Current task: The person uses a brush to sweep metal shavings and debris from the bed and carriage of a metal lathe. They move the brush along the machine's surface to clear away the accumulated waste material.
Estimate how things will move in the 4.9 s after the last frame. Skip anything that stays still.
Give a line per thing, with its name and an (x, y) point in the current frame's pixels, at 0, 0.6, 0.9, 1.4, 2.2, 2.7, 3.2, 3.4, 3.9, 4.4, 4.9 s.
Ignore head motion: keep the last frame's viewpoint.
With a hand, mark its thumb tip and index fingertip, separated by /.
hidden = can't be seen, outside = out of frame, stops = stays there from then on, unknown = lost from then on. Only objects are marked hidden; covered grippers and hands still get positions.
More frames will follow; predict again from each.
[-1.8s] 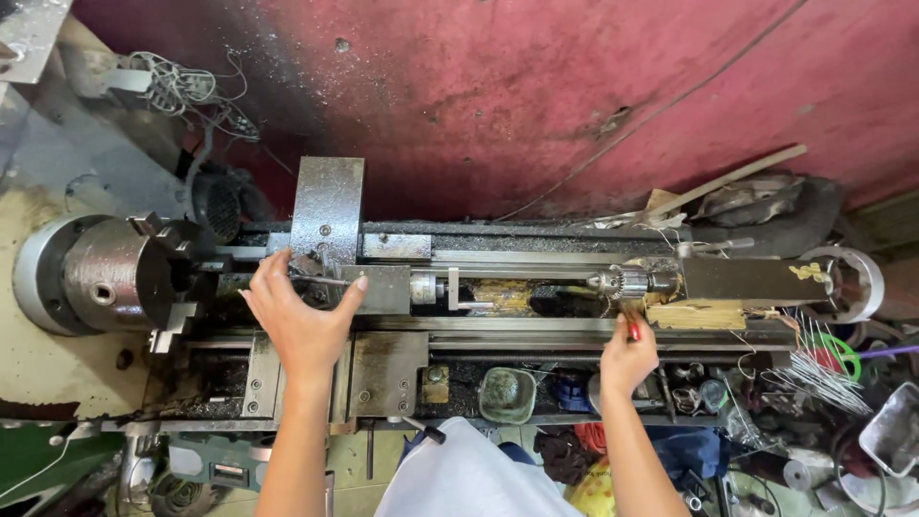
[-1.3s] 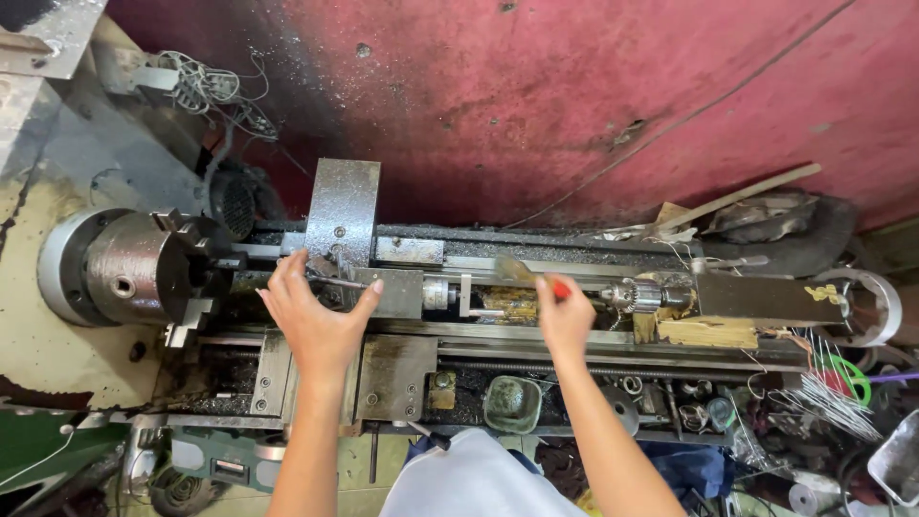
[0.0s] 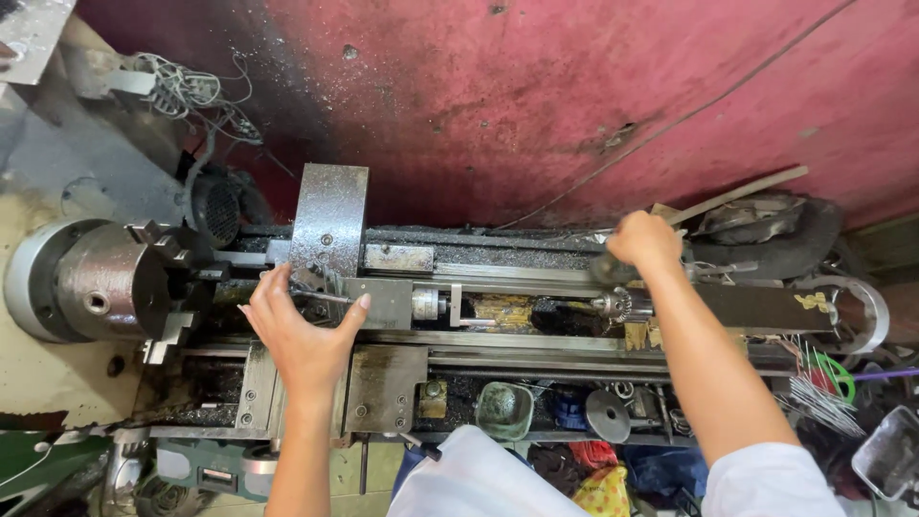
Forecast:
wooden paintbrush with red-tipped handle: (615, 260) (415, 245) (466, 244) (391, 239) (434, 235) (445, 238) (473, 242) (466, 246) (564, 304) (727, 358) (683, 374)
right hand: (613, 241)/(620, 243) (422, 239)/(423, 236) (474, 239)/(477, 236) (397, 234)/(398, 230) (443, 229)/(441, 228) (454, 233)/(454, 229) (480, 240)/(483, 236) (472, 243)/(475, 240) (581, 310)/(585, 303) (733, 377)/(744, 369) (684, 389)/(691, 382)

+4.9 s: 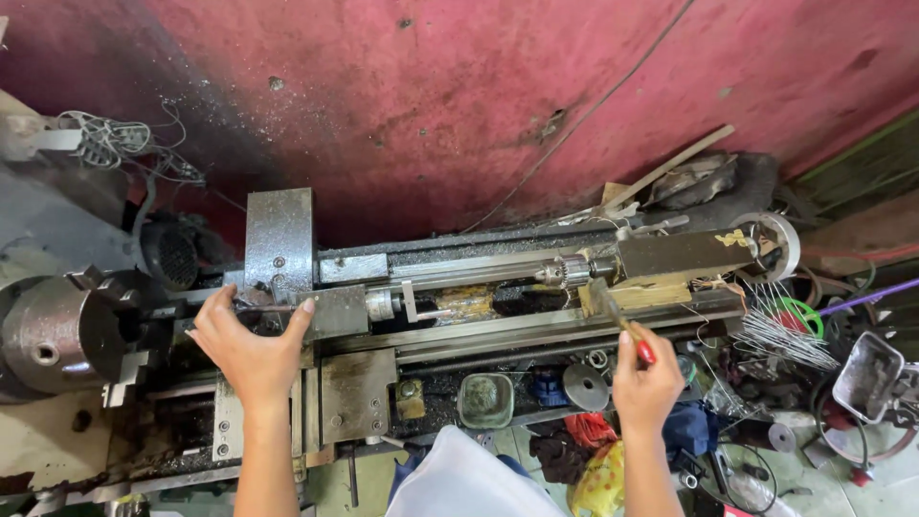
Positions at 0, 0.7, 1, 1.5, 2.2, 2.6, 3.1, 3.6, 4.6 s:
wooden paintbrush with red-tipped handle: (623, 323) (640, 310) (676, 257) (687, 229) (792, 228) (750, 219) (741, 235) (785, 232) (820, 245)
right hand: (626, 336)/(632, 329) (643, 323)/(648, 316) (692, 257)/(694, 257) (708, 220)/(711, 223) (814, 215)/(818, 222) (776, 207)/(786, 210) (763, 229)/(768, 225) (811, 223)/(821, 227) (848, 237)/(857, 242)

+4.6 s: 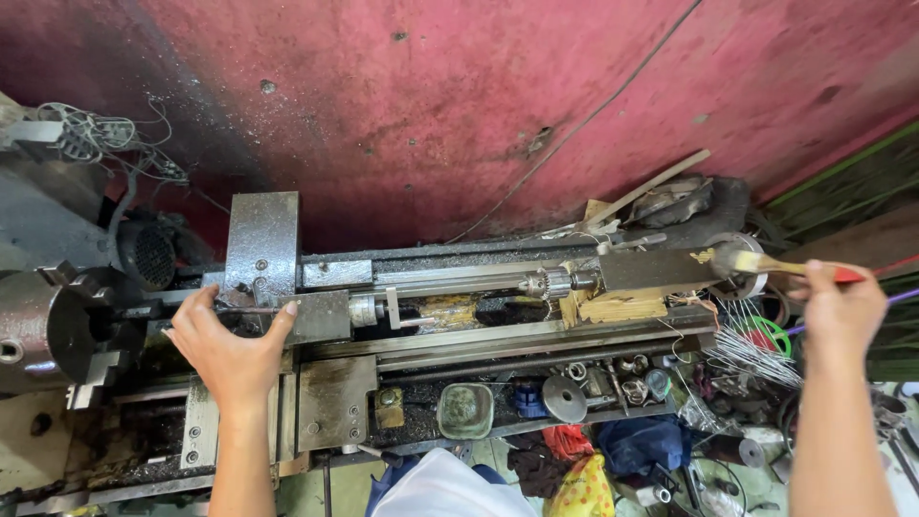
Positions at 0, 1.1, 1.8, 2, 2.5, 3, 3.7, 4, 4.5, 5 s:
wooden paintbrush with red-tipped handle: (785, 267) (656, 327) (721, 340) (656, 342) (652, 337) (743, 334) (628, 351) (700, 338) (687, 340) (612, 343)
right hand: (811, 261)/(819, 266) (673, 347)/(682, 334) (726, 354)/(735, 353) (656, 363)/(667, 359) (662, 363)/(675, 352) (744, 352)/(755, 346) (633, 376)/(640, 361) (705, 355)/(719, 346) (685, 357)/(693, 352) (618, 368)/(625, 356)

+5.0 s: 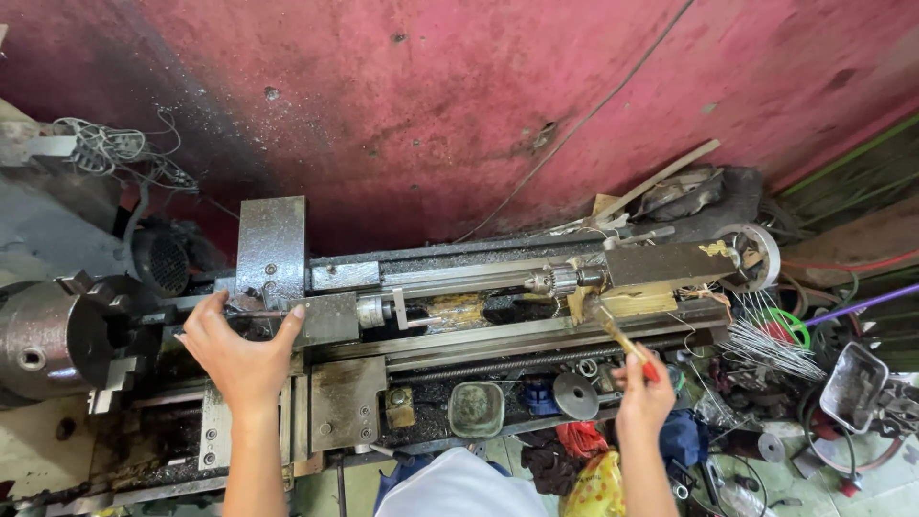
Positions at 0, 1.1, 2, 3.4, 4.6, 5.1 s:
wooden paintbrush with red-tipped handle: (620, 336) (681, 330) (707, 326) (702, 348) (595, 351) (499, 418)
right hand: (627, 361)/(634, 348) (684, 343)/(694, 340) (718, 328)/(724, 329) (704, 360)/(716, 354) (602, 369)/(609, 358) (507, 420)/(506, 414)

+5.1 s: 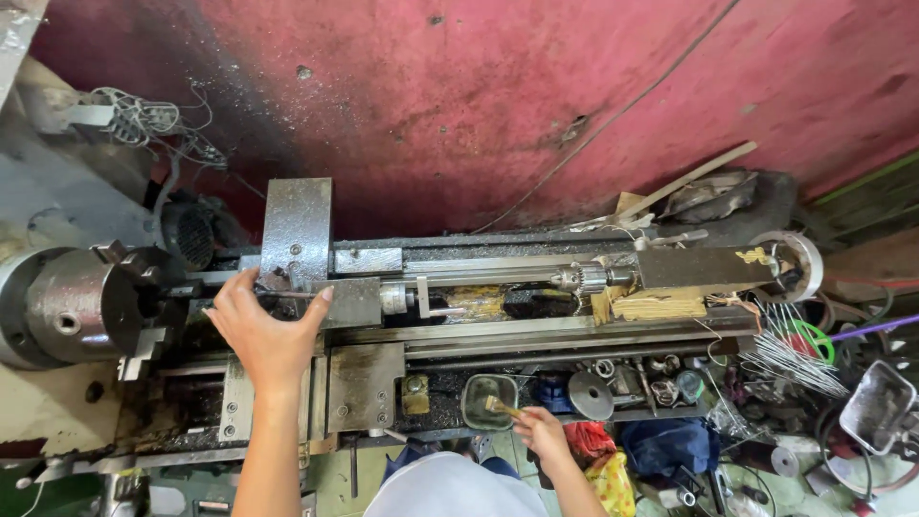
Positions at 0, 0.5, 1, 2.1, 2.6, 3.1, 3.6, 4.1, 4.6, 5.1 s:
wooden paintbrush with red-tipped handle: (513, 412) (512, 414) (493, 407) stops
left hand: (327, 294)/(257, 271) (326, 293)/(256, 271) (327, 312)/(239, 278) (122, 369)/(157, 379) (125, 360)/(160, 368) (145, 361)/(174, 360) (141, 371)/(175, 367) (78, 317)/(108, 343) (98, 304)/(120, 333) (93, 315)/(117, 335)
right hand: (521, 415)/(519, 409) (525, 418)/(532, 413) (451, 334)/(448, 303) (433, 285)/(441, 280) (432, 294)/(440, 286) (429, 292)/(439, 289) (429, 282)/(444, 281) (435, 316)/(444, 312) (439, 291)/(446, 282) (439, 314)/(452, 318)

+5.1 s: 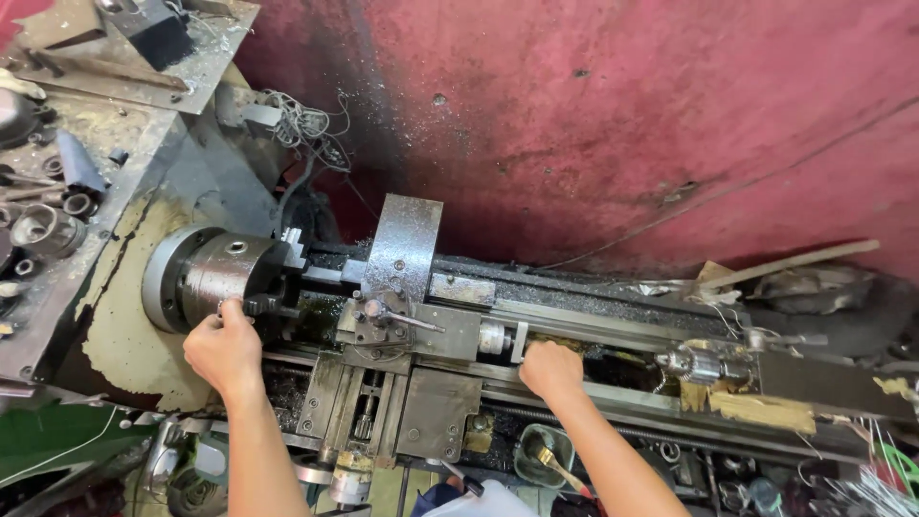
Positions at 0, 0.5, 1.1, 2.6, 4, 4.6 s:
left hand: (231, 302)/(244, 322) (238, 297)/(251, 319) (249, 347)/(266, 350) (239, 326)/(255, 338) (236, 328)/(255, 339) (233, 331)/(255, 353)
right hand: (527, 363)/(537, 370) (535, 336)/(541, 331) (532, 343)/(541, 347) (540, 328)/(545, 329) (538, 334)/(548, 336) (573, 387)/(579, 366)

